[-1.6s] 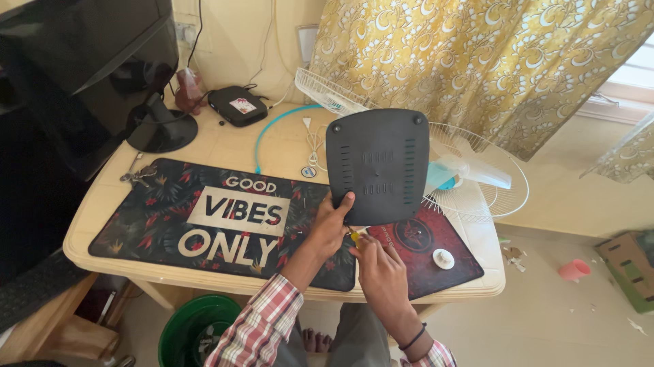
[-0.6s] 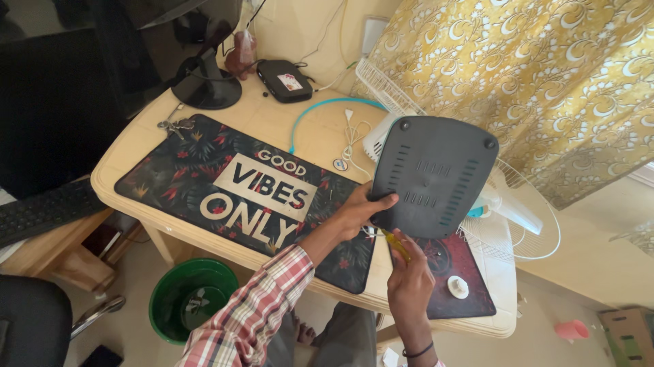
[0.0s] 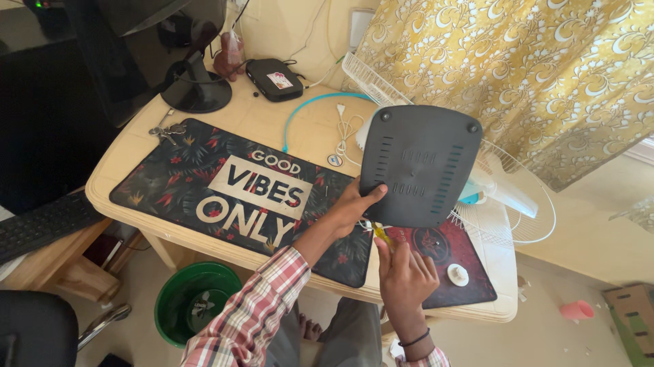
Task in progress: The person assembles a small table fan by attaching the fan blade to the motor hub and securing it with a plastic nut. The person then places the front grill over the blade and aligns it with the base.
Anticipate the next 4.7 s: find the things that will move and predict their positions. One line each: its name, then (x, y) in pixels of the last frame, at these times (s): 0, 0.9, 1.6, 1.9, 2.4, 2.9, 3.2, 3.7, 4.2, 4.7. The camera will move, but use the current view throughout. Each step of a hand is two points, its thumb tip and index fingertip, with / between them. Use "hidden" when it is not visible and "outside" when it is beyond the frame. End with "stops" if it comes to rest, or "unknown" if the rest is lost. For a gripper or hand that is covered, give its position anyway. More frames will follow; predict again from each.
right hand: (378, 240)/(393, 249) (388, 251)/(395, 240) (388, 256)/(395, 242) (387, 256)/(394, 242) (388, 255)/(394, 242) (385, 258)/(389, 244) (378, 258)/(385, 243) (387, 246)/(393, 242) (382, 250)/(391, 243) (380, 261)/(383, 246)

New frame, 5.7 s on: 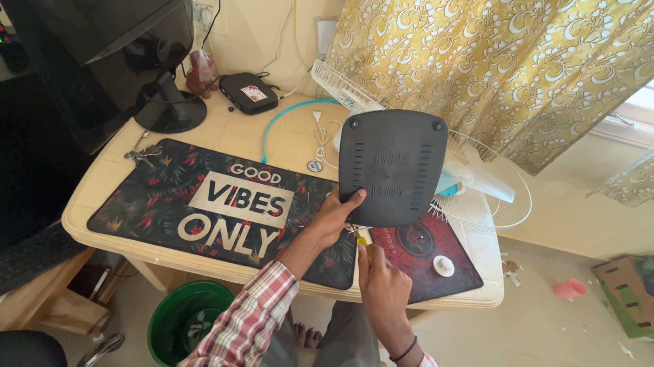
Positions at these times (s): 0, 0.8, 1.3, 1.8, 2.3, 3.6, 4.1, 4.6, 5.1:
right hand: (360, 249)/(370, 256) (363, 266)/(358, 244) (360, 260)/(360, 239) (357, 247)/(363, 245) (369, 254)/(376, 245) (372, 245)/(374, 232) (369, 250)/(368, 231) (363, 241)/(366, 237) (363, 253)/(378, 239)

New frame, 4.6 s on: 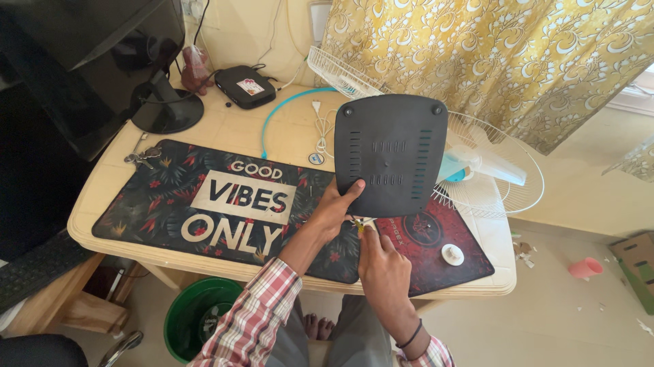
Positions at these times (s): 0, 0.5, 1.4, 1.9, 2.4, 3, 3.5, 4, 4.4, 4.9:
right hand: (364, 236)/(367, 232) (364, 248)/(379, 234) (362, 253)/(358, 239) (359, 253)/(358, 236) (349, 259)/(356, 243) (367, 253)/(377, 237) (368, 247)/(372, 230) (364, 245)/(372, 237) (372, 243)/(376, 228) (366, 248)/(371, 245)

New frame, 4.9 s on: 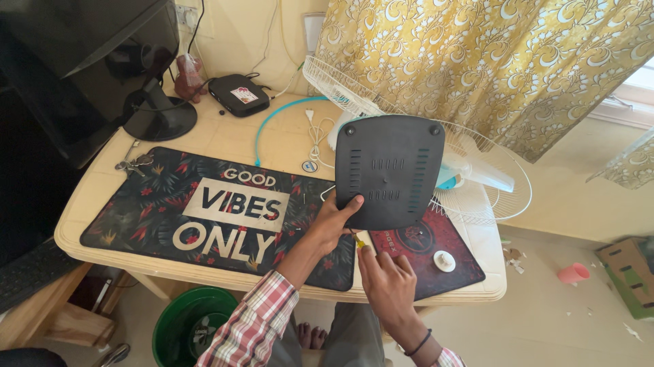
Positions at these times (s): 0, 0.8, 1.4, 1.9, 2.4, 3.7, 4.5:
teal table fan with black base and white rear grill: (386, 159) (385, 158) (384, 159) (383, 160) (383, 160) (368, 173) (368, 177)
yellow-handled screwdriver: (361, 244) (356, 242) (354, 242) (356, 247) (350, 251) (422, 269) (434, 265)
left hand: (362, 197)/(357, 189) (359, 196)/(357, 190) (360, 195)/(357, 189) (359, 197)/(356, 191) (358, 197)/(354, 191) (339, 232)/(339, 216) (334, 238)/(331, 217)
right hand: (360, 254)/(365, 251) (361, 255)/(364, 242) (357, 266)/(356, 245) (357, 250)/(363, 254) (353, 249)/(357, 251) (410, 268)/(411, 261) (419, 269)/(424, 258)

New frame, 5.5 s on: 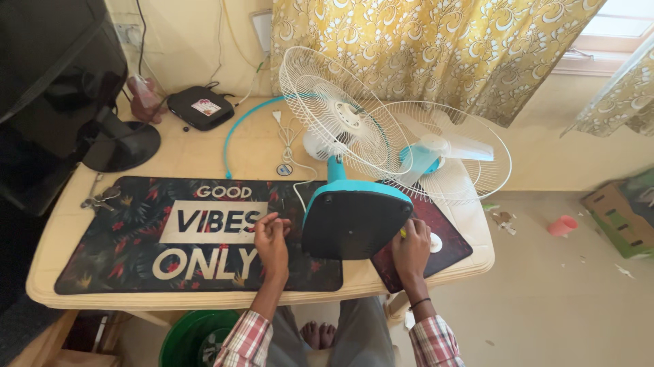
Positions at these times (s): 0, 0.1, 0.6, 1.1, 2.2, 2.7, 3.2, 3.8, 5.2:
teal table fan with black base and white rear grill: (341, 171) (341, 171) (341, 171) (341, 171) (328, 160) (316, 159) stops
yellow-handled screwdriver: (403, 232) (405, 235) (396, 230) (390, 220) stops
left hand: (278, 219)/(276, 214) (279, 222)/(278, 215) (278, 224)/(278, 217) (276, 224)/(272, 215) (299, 213)/(302, 217) (248, 203)/(255, 223) (240, 206)/(254, 224) (237, 207)/(259, 214) (351, 224)/(286, 208)
right hand: (400, 231)/(403, 222) (403, 227)/(406, 223) (402, 225)/(404, 230) (402, 220)/(423, 203) (368, 183)/(372, 163) (373, 188)/(374, 172) (377, 208)/(380, 196) (373, 196)/(386, 180) (361, 182)/(367, 169)

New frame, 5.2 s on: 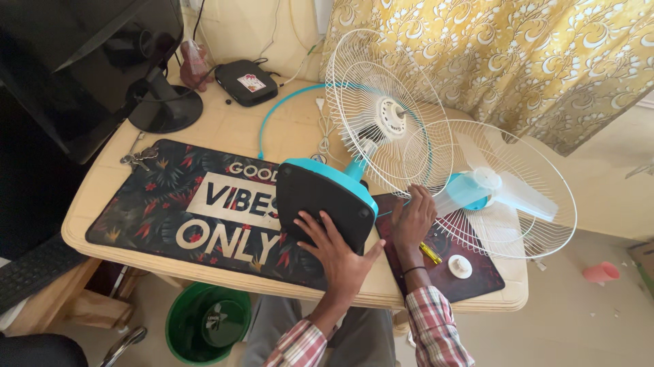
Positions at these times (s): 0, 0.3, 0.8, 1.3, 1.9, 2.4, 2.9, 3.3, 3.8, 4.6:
teal table fan with black base and white rear grill: (356, 169) (357, 167) (341, 164) (332, 167) (333, 165) (331, 163) (333, 160) (332, 161) (327, 165) (309, 182)
left hand: (383, 243)/(320, 212) (362, 230)/(325, 211) (323, 226)/(280, 196) (297, 229)/(249, 192) (303, 239)/(269, 222) (348, 212)/(341, 197) (350, 161)/(346, 152) (350, 154)/(344, 147) (354, 163)/(349, 154) (340, 188)/(332, 173)
right hand: (401, 199)/(410, 187) (394, 197)/(410, 191) (397, 201)/(399, 195) (390, 210)/(402, 195) (405, 205)/(407, 205) (394, 200)/(402, 203) (391, 202)/(400, 204) (390, 204)/(407, 195) (400, 208)/(401, 205) (381, 246)/(378, 242)

